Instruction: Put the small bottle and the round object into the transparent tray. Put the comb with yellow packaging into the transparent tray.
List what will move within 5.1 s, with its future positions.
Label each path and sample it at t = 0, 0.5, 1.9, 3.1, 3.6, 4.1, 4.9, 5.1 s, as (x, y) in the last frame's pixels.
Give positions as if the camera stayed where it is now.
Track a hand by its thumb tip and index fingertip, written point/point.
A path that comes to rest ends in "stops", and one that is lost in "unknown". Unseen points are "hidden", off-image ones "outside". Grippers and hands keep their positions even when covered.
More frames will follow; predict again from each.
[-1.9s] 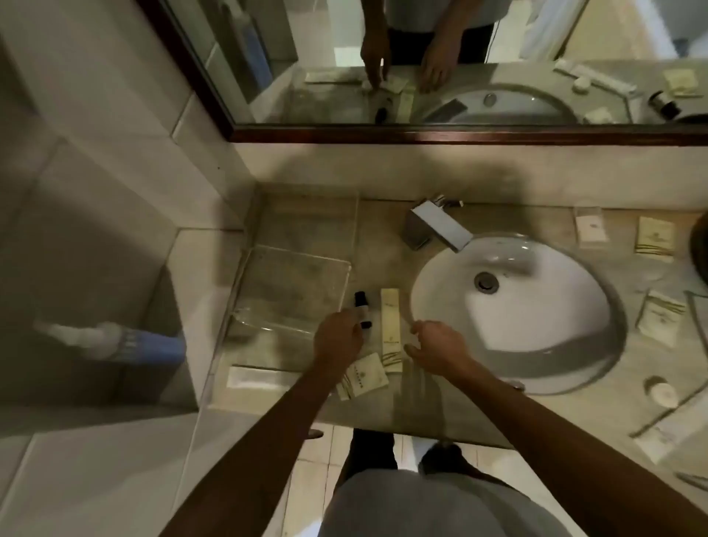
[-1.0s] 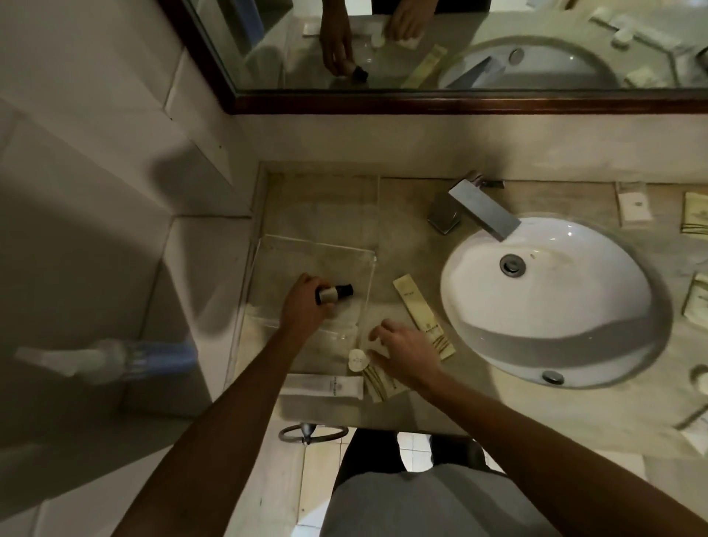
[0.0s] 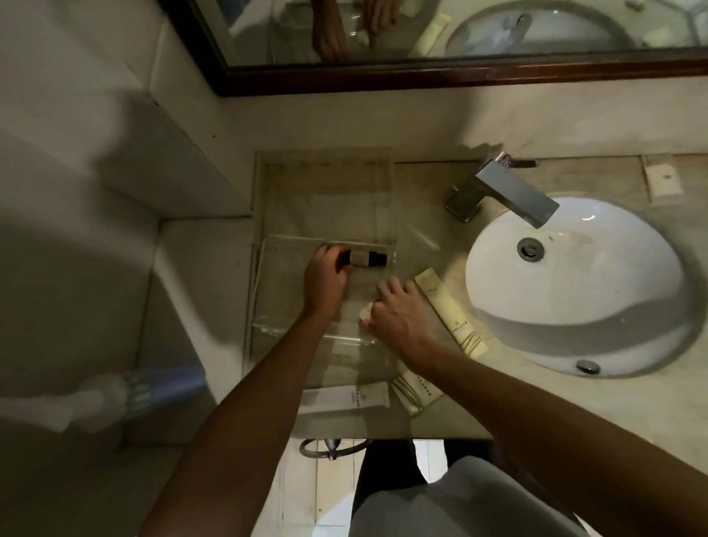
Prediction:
long yellow comb packet: (450, 313) (450, 313) (450, 313) (482, 298) (367, 301) (311, 313) hidden hidden
left hand: (351, 267)/(347, 251) (352, 278)/(335, 246) (348, 303)/(349, 296) (467, 315)/(443, 286) (345, 289)/(339, 285) (290, 327)/(301, 301) outside outside
right hand: (364, 318)/(379, 301) (358, 319)/(375, 306) (389, 306)/(385, 282) (520, 317)/(513, 295) (461, 313)/(449, 291) (415, 316)/(402, 292) outside outside

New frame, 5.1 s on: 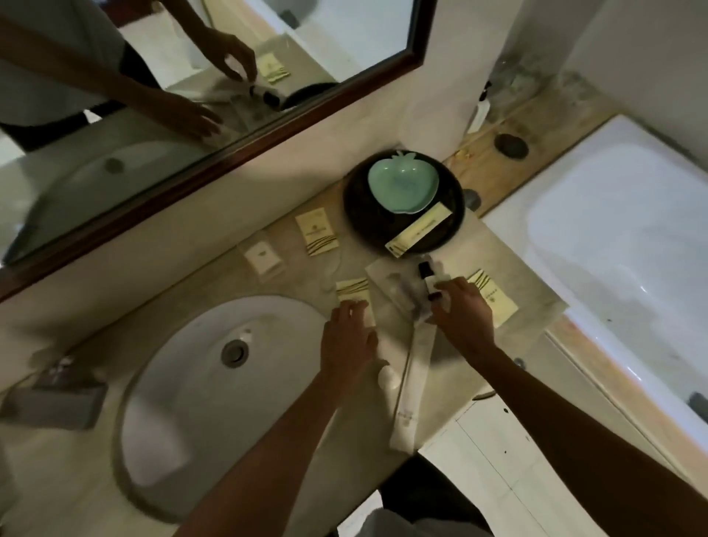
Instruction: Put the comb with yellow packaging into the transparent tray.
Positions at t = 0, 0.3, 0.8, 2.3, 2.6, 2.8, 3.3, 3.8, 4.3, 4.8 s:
long yellow comb packet: (418, 229) (416, 230) (398, 263) (439, 336) (422, 328) (422, 325) (395, 330) outside outside outside
translucent razor packet: (398, 290) (398, 290) (398, 290) (396, 276) (382, 291) (382, 293) (354, 280) (61, 509) outside outside
left hand: (373, 336)/(364, 306) (374, 321)/(361, 292) (370, 311)/(357, 283) (401, 295)/(382, 280) (381, 308)/(362, 268) (388, 313)/(369, 272) (353, 295)/(345, 272) outside/(44, 482) outside outside
right hand: (436, 302)/(437, 289) (424, 248)/(410, 224) (392, 283)/(394, 259) (455, 348)/(450, 319) (433, 343)/(434, 314) (429, 338)/(429, 312) (410, 347)/(407, 319) outside/(134, 507) outside outside

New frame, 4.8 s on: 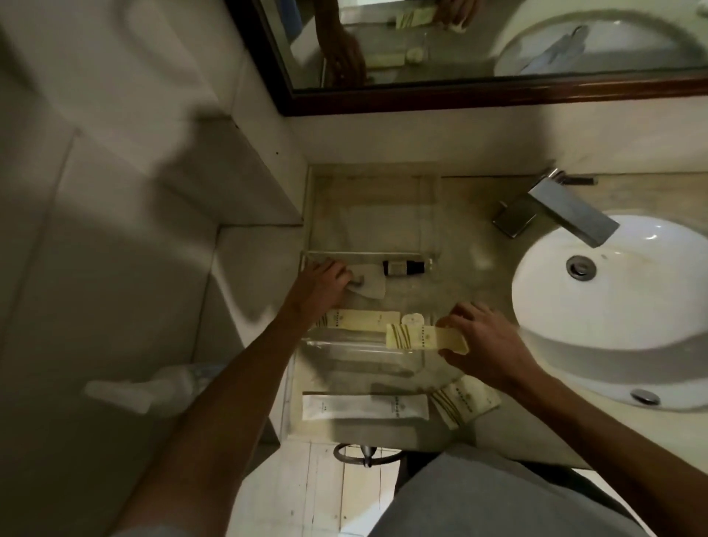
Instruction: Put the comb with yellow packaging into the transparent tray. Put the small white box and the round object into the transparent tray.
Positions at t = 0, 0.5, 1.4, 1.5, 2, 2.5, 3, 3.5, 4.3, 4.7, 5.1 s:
long yellow comb packet: (426, 338) (345, 305) (375, 313) stops
translucent razor packet: (356, 281) (342, 275) (342, 275) (342, 275) (342, 275) (342, 275) (342, 275) (342, 275) hidden hidden hidden
yellow striped sachet: (465, 400) (465, 400) (465, 400) (473, 391) (432, 359) (338, 312) (339, 317) stops
left hand: (338, 293)/(343, 281) (316, 277)/(314, 264) (431, 392)/(426, 361) (469, 421)/(457, 374) (430, 369)/(432, 348) (336, 318)/(333, 290) (340, 321)/(341, 298) (397, 325)/(390, 274) outside outside outside
right hand: (441, 355)/(437, 324) (350, 317)/(347, 287) (451, 357)/(445, 340) (480, 402)/(471, 367) (461, 387)/(464, 360) (424, 335)/(418, 309) (414, 345)/(406, 319) (437, 328)/(436, 281) outside outside outside

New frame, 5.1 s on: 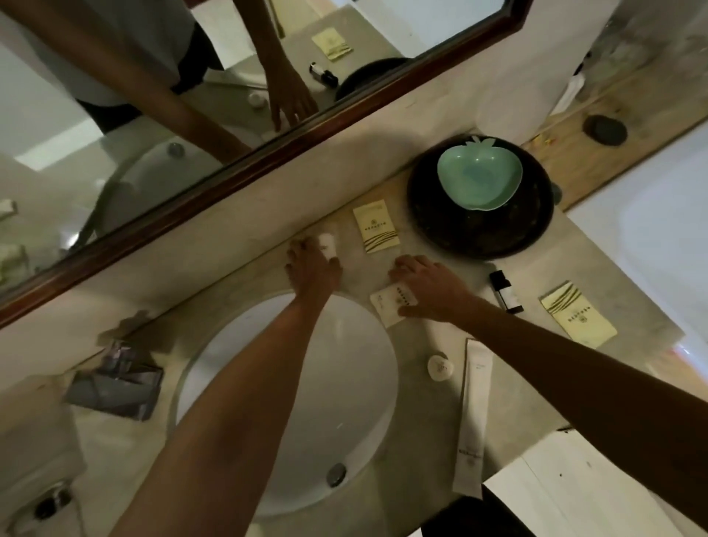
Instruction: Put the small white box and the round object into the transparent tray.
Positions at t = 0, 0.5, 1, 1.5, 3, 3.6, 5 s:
small white box in clear wrap: (324, 246) (349, 254) (354, 259) (357, 286) outside outside outside
small round white soap: (440, 368) (440, 368) (436, 371) (410, 367) (102, 509) (100, 519) (105, 512)
yellow striped sachet: (393, 301) (427, 302) (427, 313) (427, 313) hidden hidden hidden
left hand: (335, 261)/(309, 244) (358, 272)/(339, 247) (362, 274)/(341, 248) (364, 307)/(346, 283) outside outside outside
right hand: (402, 311)/(391, 270) (417, 301)/(441, 291) (432, 389)/(440, 366) (403, 388)/(405, 360) outside outside outside

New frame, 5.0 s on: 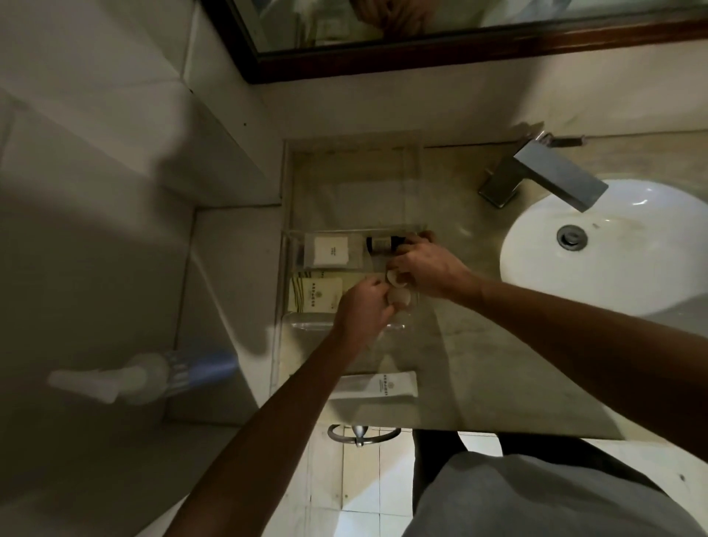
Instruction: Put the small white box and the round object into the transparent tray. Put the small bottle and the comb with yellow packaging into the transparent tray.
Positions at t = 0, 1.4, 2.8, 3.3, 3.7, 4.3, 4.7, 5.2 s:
left hand: (404, 303)/(393, 291) outside outside outside outside outside outside outside
right hand: (400, 279)/(392, 271) outside outside outside outside outside outside outside

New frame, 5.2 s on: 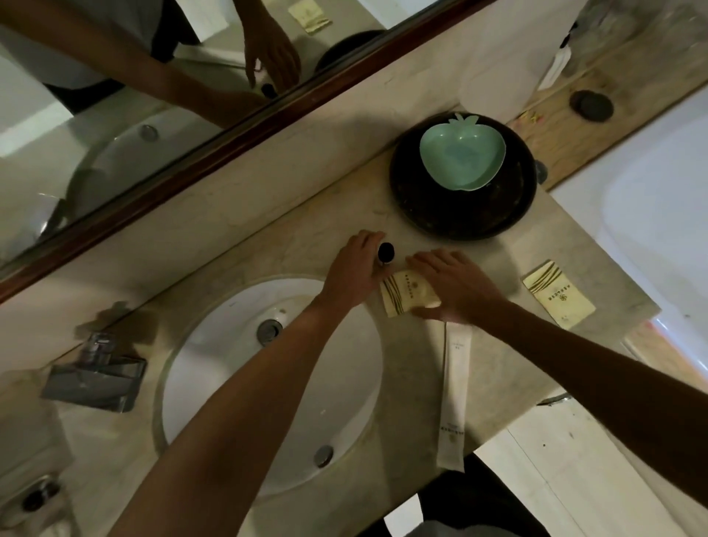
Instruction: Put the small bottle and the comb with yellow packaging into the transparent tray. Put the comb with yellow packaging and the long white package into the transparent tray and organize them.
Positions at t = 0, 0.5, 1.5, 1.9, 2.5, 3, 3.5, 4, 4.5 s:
small dark bottle: (384, 254) (279, 364) (26, 527) (24, 536) (24, 536) (24, 536) hidden hidden hidden
yellow striped sachet: (408, 296) (364, 342) outside outside outside outside hidden hidden hidden
yellow striped sachet: (408, 290) (369, 332) outside outside outside outside hidden hidden hidden
yellow striped sachet: (559, 295) (559, 295) (559, 295) (559, 295) (559, 295) (559, 295) (559, 294) (504, 301) (416, 277)
long white package: (455, 394) (455, 394) (455, 394) (455, 394) (455, 394) (455, 394) (455, 394) (455, 394) (450, 371)
left hand: (393, 263)/(381, 235) (281, 376)/(265, 363) outside/(7, 526) outside outside (174, 499)/(177, 444) (497, 355)/(503, 304) (500, 318)/(517, 277) (421, 299)/(416, 259)
right hand: (416, 312)/(412, 259) (380, 363)/(380, 315) outside outside outside (261, 459)/(266, 423) (562, 327)/(605, 297) (515, 344)/(532, 318) (458, 381)/(454, 360)

